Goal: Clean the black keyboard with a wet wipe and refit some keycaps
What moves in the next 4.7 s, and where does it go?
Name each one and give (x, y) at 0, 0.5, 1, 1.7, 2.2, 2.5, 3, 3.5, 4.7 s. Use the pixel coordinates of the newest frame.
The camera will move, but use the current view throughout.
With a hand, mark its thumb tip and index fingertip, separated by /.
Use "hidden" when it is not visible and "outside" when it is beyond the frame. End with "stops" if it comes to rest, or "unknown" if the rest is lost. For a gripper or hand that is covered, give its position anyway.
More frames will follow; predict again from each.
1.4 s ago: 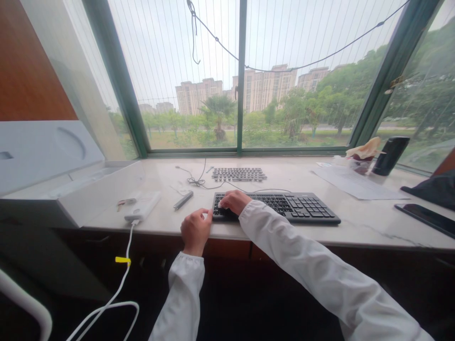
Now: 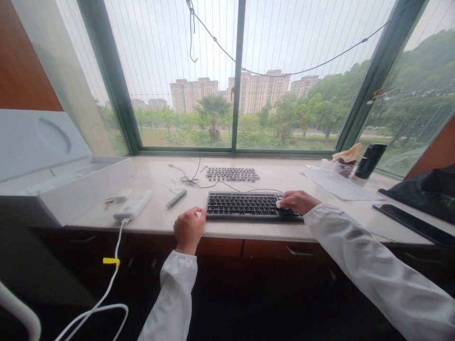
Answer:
white wet wipe: (279, 204) (293, 193) (277, 199) (272, 200) (264, 199) (254, 199) (242, 199) (223, 199) (209, 199)
right hand: (280, 204)/(280, 209) (284, 191)/(282, 193) (277, 198)/(275, 201) (273, 200)/(273, 201) (265, 199)/(264, 201) (255, 199)/(254, 201) (242, 199)/(241, 201) (225, 199)/(223, 200) (213, 199)/(212, 203)

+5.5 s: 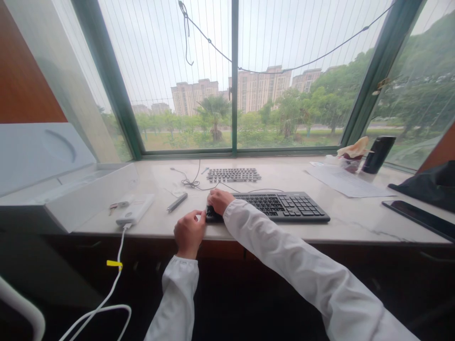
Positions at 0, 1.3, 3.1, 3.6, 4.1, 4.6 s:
white wet wipe: (209, 201) (209, 197) hidden (233, 196) (235, 199) (263, 198)

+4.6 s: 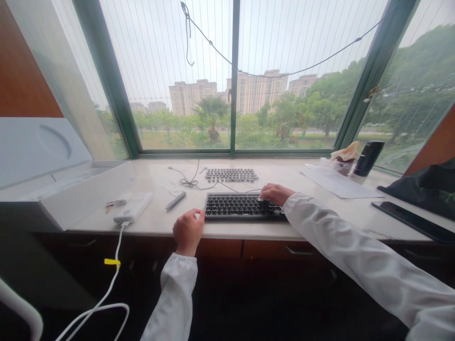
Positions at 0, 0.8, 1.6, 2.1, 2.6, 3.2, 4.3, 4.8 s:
white wet wipe: (261, 198) (276, 190) (277, 184) (267, 195) (248, 194) (215, 194) (218, 195) (260, 195)
right hand: (263, 197)/(260, 202) (277, 189)/(273, 192) (275, 186)/(273, 185) (266, 193)/(264, 193) (250, 194)/(247, 194) (220, 194)/(216, 196) (223, 194)/(219, 198) (261, 194)/(259, 197)

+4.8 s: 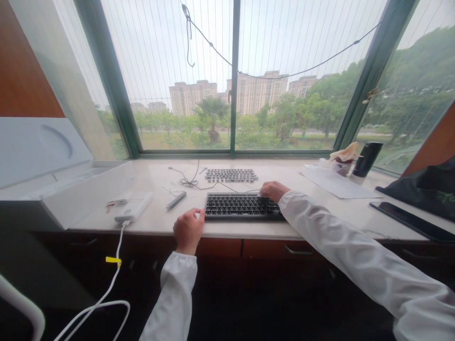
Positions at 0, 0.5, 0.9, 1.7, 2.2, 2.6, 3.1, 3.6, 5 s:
white wet wipe: (259, 194) (273, 190) (269, 198) (272, 211) (229, 214) (200, 216) (227, 210) (258, 226) (210, 230)
left hand: (203, 210)/(202, 215) (202, 210)/(202, 215) (202, 210)/(202, 214) (202, 210)/(202, 215) (201, 207)/(201, 214) (197, 207)/(201, 214) (193, 205)/(200, 210) (196, 212)/(203, 212) (215, 229)/(213, 232)
right hand: (261, 193)/(259, 196) (273, 190)/(271, 193) (271, 198)/(269, 200) (273, 213)/(275, 217) (231, 216)/(228, 220) (204, 217)/(200, 218) (228, 206)/(222, 207) (260, 223)/(252, 219) (283, 216)/(285, 217)

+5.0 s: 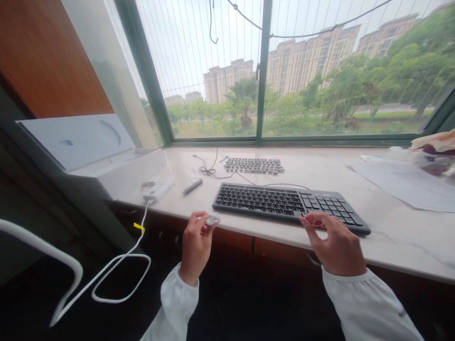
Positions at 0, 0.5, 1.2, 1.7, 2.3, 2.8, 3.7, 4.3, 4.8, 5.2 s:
white wet wipe: (212, 221) (215, 196) (219, 183) (212, 180) (217, 196) (219, 191) (207, 186) (214, 197) (222, 183) (224, 173)
left hand: (216, 222)/(216, 224) (219, 197)/(216, 194) (224, 184)/(220, 181) (215, 183)/(213, 181) (219, 197)/(211, 200) (217, 200)/(215, 197) (208, 190)/(204, 188) (219, 199)/(216, 192) (224, 185)/(222, 181) (226, 176)/(226, 174)

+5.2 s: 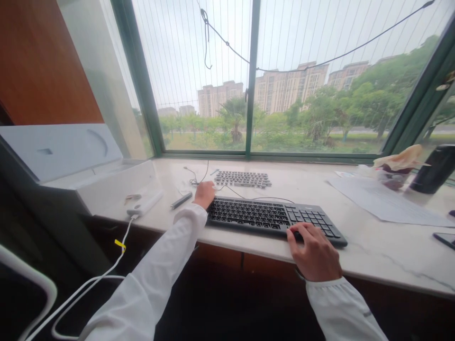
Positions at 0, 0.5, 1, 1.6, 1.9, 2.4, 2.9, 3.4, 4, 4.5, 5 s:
white wet wipe: (214, 187) (259, 215) (215, 202) (250, 212) (237, 218) (202, 209) (283, 210) (250, 203) (219, 196) (268, 204) (231, 213)
left hand: (216, 190)/(216, 187) (261, 213)/(256, 214) (214, 203)/(212, 206) (248, 212)/(246, 216) (238, 218)/(238, 221) (206, 207)/(204, 207) (285, 209)/(283, 208) (275, 199)/(271, 198) (219, 196)/(217, 196) (266, 206)/(262, 209) (232, 214)/(230, 215)

